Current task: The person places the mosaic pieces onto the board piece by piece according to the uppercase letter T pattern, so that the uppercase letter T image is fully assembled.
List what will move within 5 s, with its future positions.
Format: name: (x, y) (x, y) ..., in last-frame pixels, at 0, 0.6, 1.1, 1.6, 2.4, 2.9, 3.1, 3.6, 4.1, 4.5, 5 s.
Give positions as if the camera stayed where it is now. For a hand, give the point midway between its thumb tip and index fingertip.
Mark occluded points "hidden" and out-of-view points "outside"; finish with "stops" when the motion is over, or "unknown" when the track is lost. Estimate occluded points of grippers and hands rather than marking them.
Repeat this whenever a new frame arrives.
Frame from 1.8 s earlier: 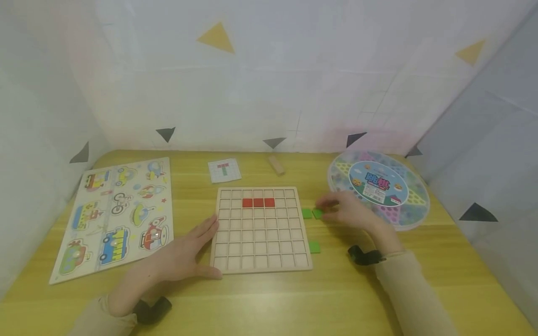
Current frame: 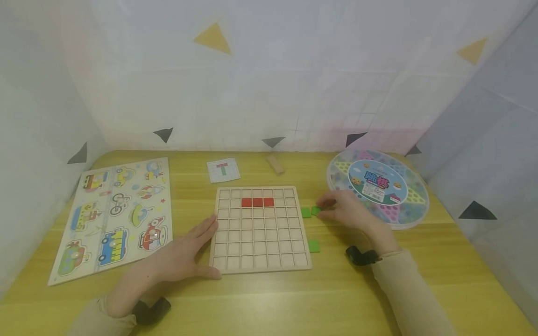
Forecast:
green square mosaic tile: (316, 210) (316, 204) (301, 201) (274, 195) (261, 202) (257, 209) stops
right hand: (323, 210) (324, 204) (308, 202) (280, 196) (267, 204) (263, 209) stops

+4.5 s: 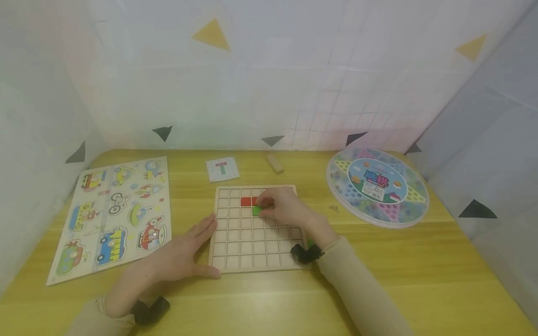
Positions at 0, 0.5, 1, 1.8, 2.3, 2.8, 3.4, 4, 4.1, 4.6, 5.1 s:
right hand: (263, 210) (263, 210) (276, 195) (319, 206) (318, 210) (315, 212) (314, 214) (314, 215) (314, 215) (316, 213) (308, 209)

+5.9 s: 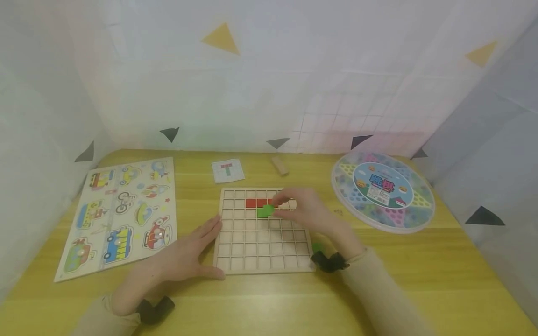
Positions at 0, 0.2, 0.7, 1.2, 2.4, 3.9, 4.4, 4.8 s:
green square mosaic tile: (269, 210) (264, 210) (262, 217) (263, 220) (262, 223) stops
right hand: (278, 211) (273, 212) (269, 217) (270, 220) (270, 223) (272, 223) (272, 221) (298, 218)

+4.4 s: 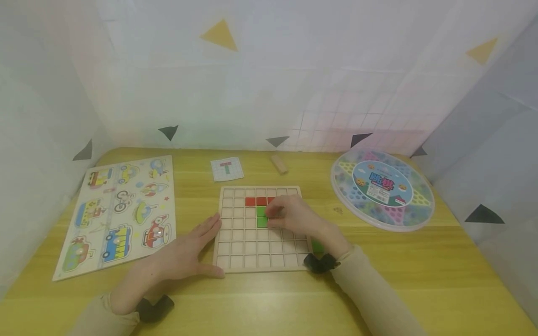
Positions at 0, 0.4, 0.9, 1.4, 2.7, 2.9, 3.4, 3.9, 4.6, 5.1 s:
green square mosaic tile: (318, 246) (318, 246) (318, 246) (318, 246) (319, 237) (319, 236) (320, 233) (298, 224) (268, 219) (264, 221)
right hand: (272, 220) (297, 217) (329, 224) (329, 229) (325, 236) (325, 237) (327, 233) (307, 223) (276, 218) (272, 221)

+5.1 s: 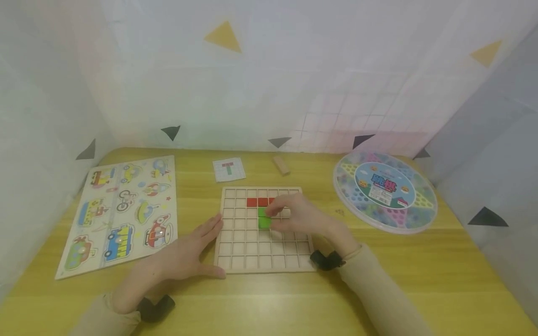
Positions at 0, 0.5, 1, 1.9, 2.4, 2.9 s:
green square mosaic tile: (266, 222) (265, 226) (264, 233) stops
right hand: (273, 222) (272, 226) (271, 234) stops

